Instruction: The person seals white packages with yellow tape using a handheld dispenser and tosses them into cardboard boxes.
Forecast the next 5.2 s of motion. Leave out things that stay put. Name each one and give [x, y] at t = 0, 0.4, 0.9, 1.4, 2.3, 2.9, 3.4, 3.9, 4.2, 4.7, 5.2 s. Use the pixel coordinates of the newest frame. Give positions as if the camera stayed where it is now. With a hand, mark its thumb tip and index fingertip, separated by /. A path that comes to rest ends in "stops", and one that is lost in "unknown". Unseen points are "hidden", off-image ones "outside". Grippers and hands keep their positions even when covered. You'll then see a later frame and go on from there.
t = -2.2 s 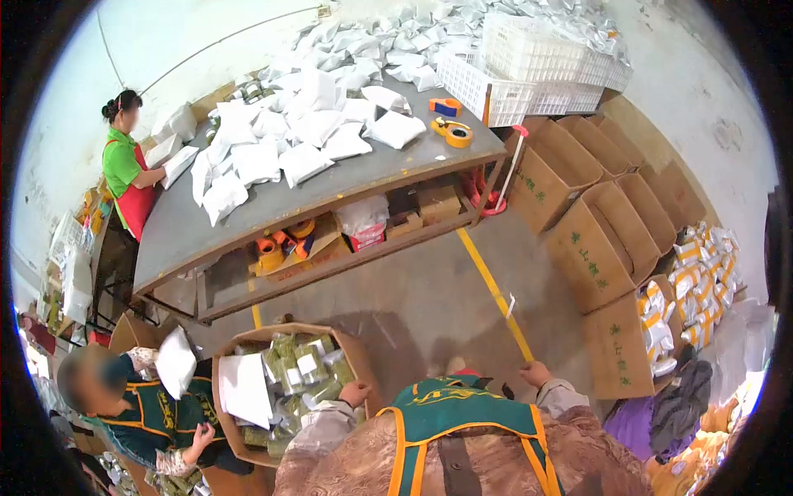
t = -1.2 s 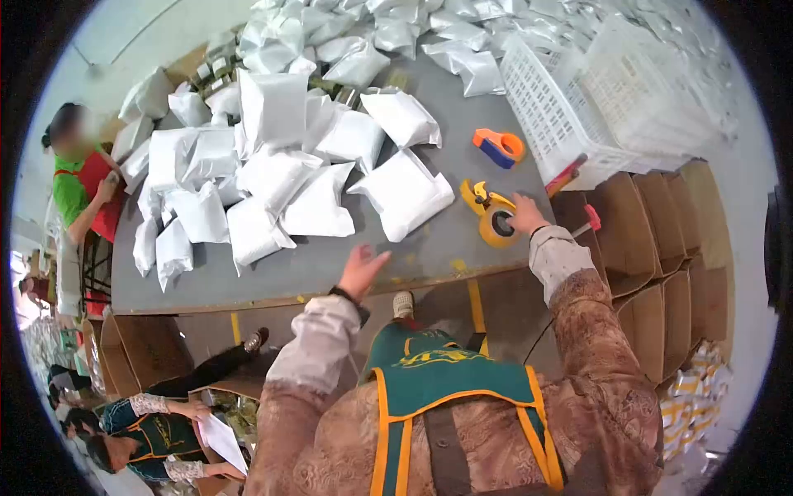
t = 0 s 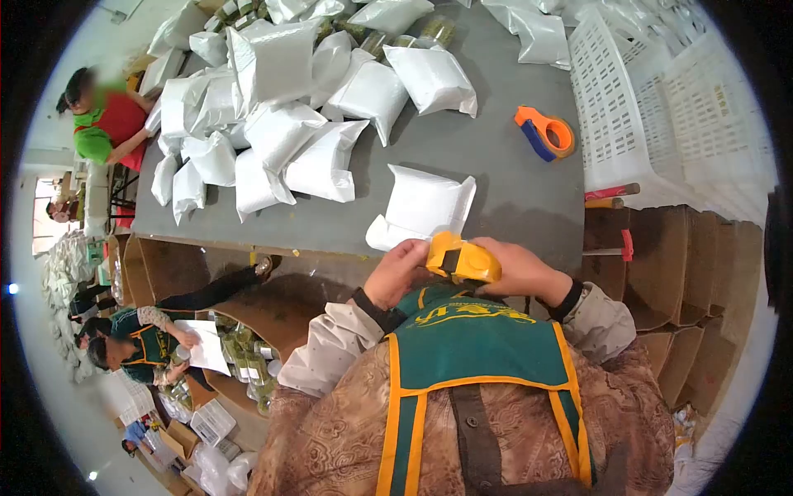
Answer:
yellow tape dispenser: [463, 260] [428, 266] [494, 263] [489, 241] [514, 269] [447, 236] [457, 246] [490, 272] [476, 286] [563, 272] [549, 293]
white padded package: [424, 210] [424, 210] [424, 210] [434, 209] [429, 207] [408, 202] [416, 197] [472, 217] [451, 212] [536, 202] [536, 202]
white padded package: [432, 79] [432, 79] [432, 79] [432, 79] [432, 79] [432, 79] [432, 79] [432, 79] [432, 79] [432, 79] [439, 135]
left hand: [425, 245]/[433, 249] [375, 235]/[395, 238] [380, 218]/[376, 218] [402, 222]/[421, 227] [391, 218]/[395, 208] [400, 245]/[368, 208] [396, 221]/[384, 187] [454, 261]/[450, 215] [437, 242]/[425, 205] [483, 206]/[473, 201] [398, 147]/[401, 154]
right hand: [484, 292]/[475, 248] [433, 305]/[431, 253] [499, 286]/[509, 254] [488, 264]/[498, 235] [517, 289]/[526, 268] [445, 249]/[453, 227] [451, 264]/[464, 238] [487, 286]/[509, 276] [484, 299]/[497, 291] [569, 274]/[577, 265] [553, 300]/[564, 287]

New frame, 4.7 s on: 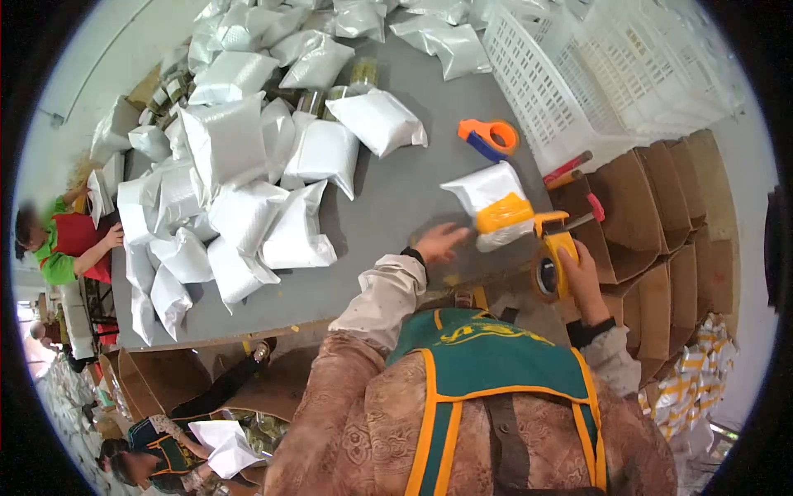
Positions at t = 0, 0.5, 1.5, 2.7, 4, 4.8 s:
yellow tape dispenser: [553, 254] [552, 274] [418, 330] [440, 339] [471, 313] [486, 247]
white padded package: [492, 205] [492, 205] [492, 205] [492, 205] [492, 205] [521, 203]
white padded package: [378, 122] [401, 172] [391, 279] [418, 280] [437, 269] [424, 242]
left hand: [460, 225]/[448, 224] [367, 196]/[371, 203] [386, 317]/[390, 323] [388, 303]/[403, 298] [401, 281]/[415, 282] [386, 276]/[401, 266]
right hand: [559, 254]/[563, 243] [554, 282]/[558, 267] [445, 338]/[445, 311] [455, 341]/[461, 330] [456, 320]/[469, 310] [503, 241]/[508, 248]

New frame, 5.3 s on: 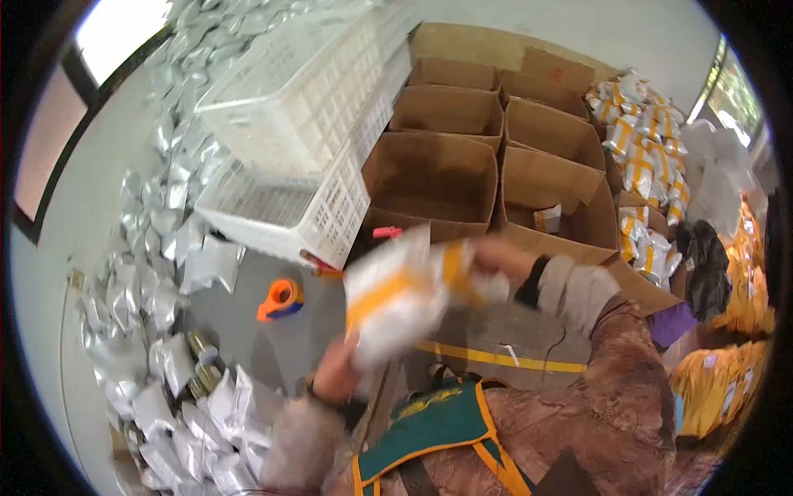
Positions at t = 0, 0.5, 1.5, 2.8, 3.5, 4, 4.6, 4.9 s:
yellow tape dispenser: [307, 400] [307, 400] [327, 409] [347, 401] [329, 455] [303, 467] [317, 438] [315, 442]
white padded package: [468, 272] [452, 111] hidden hidden hidden hidden hidden hidden
white padded package: [394, 298] [396, 156] hidden hidden hidden hidden hidden hidden
white padded package: [189, 450] [189, 450] [307, 418] [317, 418] [321, 441] [310, 468] [297, 449] [294, 449]
left hand: [358, 341]/[370, 324] [351, 390]/[350, 385] [305, 439]/[308, 445] [307, 447]/[306, 447] [335, 471]/[311, 472] [310, 484]/[304, 491] [332, 465]/[347, 455] [310, 462]/[291, 457]
right hand: [472, 248]/[474, 257] [384, 340]/[383, 336] [345, 402]/[346, 394] [348, 402]/[359, 379] [326, 454]/[336, 433] [302, 464]/[314, 450] [315, 436]/[327, 424] [313, 441]/[324, 424]

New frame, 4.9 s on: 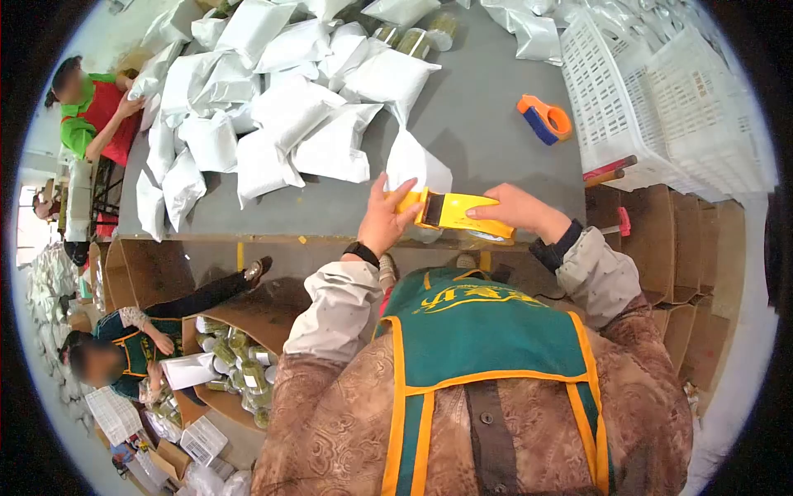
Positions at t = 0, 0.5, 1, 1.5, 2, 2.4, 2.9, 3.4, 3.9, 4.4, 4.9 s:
yellow tape dispenser: [466, 213] [501, 232] [532, 214] [552, 230] [542, 250] [473, 233] [456, 234] [482, 226] [422, 199] [489, 218] [476, 222]
white padded package: [416, 180] [455, 179] [448, 174] [417, 192] [511, 141] stops
white padded package: [336, 146] [336, 146] [336, 146] [336, 146] [331, 143] [381, 180] [381, 180] [381, 180] [393, 180] [415, 202] [438, 202]
left hand: [414, 208]/[408, 180] [467, 223]/[466, 189] [458, 223]/[456, 188] [423, 205]/[385, 184] [359, 167]/[336, 175] [419, 229]/[427, 237] [366, 211]/[370, 211] [384, 198]/[378, 197] [382, 222]/[388, 214] [400, 226]/[396, 207] [411, 228]/[414, 215]
right hand: [473, 213]/[484, 216] [499, 235]/[519, 231] [479, 233]/[489, 220] [553, 233]/[569, 243] [549, 251]/[553, 260] [488, 245]/[496, 244] [475, 245]/[485, 233] [477, 224]/[499, 219] [425, 193]/[444, 197] [488, 219]/[505, 208] [483, 234]/[495, 225]

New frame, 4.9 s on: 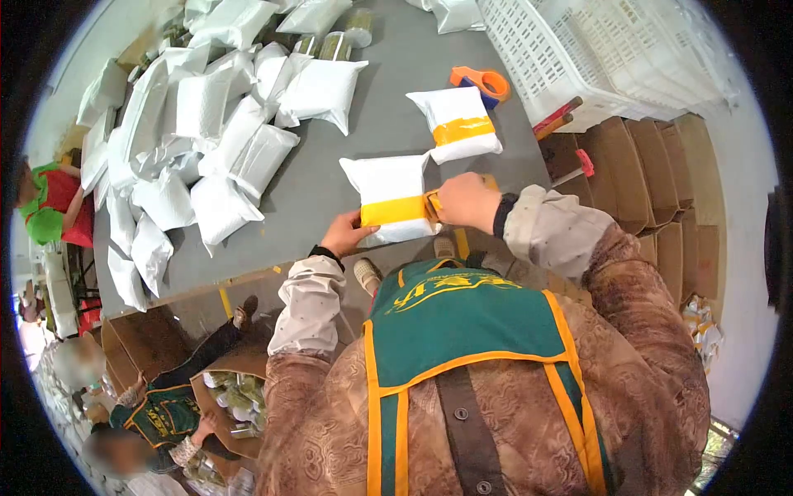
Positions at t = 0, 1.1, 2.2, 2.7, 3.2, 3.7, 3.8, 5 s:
yellow tape dispenser: [437, 205] [396, 211] [407, 206] [362, 224] [319, 232] [335, 242] [333, 252] [304, 245]
white padded package: [392, 197] [423, 133] stops
white padded package: [263, 160] [271, 169] [340, 215] [326, 221] [292, 212] [253, 236] [262, 235] [269, 204]
left hand: [376, 229]/[376, 215] [255, 193]/[254, 197] [306, 246]/[309, 250] [311, 263]/[321, 248] [311, 260]/[277, 226] [242, 255]/[237, 244] [239, 254]/[243, 241] [267, 238]/[252, 216]
right hand: [447, 215]/[456, 202] [404, 205]/[411, 208] [403, 206]/[426, 189] [355, 219]/[381, 213] [307, 215]/[330, 227] [333, 232]/[347, 242] [337, 242]/[348, 249] [310, 257]/[329, 246]

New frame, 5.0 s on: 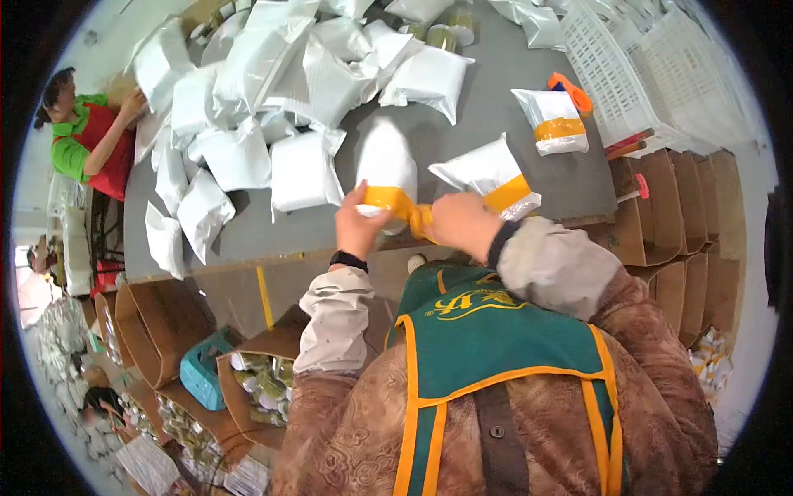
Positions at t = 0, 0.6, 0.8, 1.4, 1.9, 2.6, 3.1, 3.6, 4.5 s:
yellow tape dispenser: [425, 221] [510, 189] [531, 166] [592, 178] [562, 175] [430, 209] [440, 197] [411, 237] [450, 215]
white padded package: [385, 174] [381, 202] [407, 187] [483, 168] [497, 156] stops
white padded package: [305, 171] [305, 171] [305, 171] [305, 171] [305, 171] [317, 217] [367, 184] [356, 182] [356, 182]
left hand: [382, 207]/[362, 183] [358, 236]/[357, 216] [387, 222]/[378, 205] [484, 198]/[446, 176] [473, 191]/[444, 156] [286, 235]/[298, 207] [370, 192]/[358, 173] [370, 225]/[382, 228] [359, 201]/[358, 199]
right hand: [434, 233]/[451, 225] [522, 170]/[514, 179] [554, 146]/[541, 154] [612, 167]/[598, 176] [585, 158]/[570, 169] [454, 185]/[443, 198] [461, 191]/[457, 202] [429, 242]/[439, 237] [452, 211]/[462, 213]

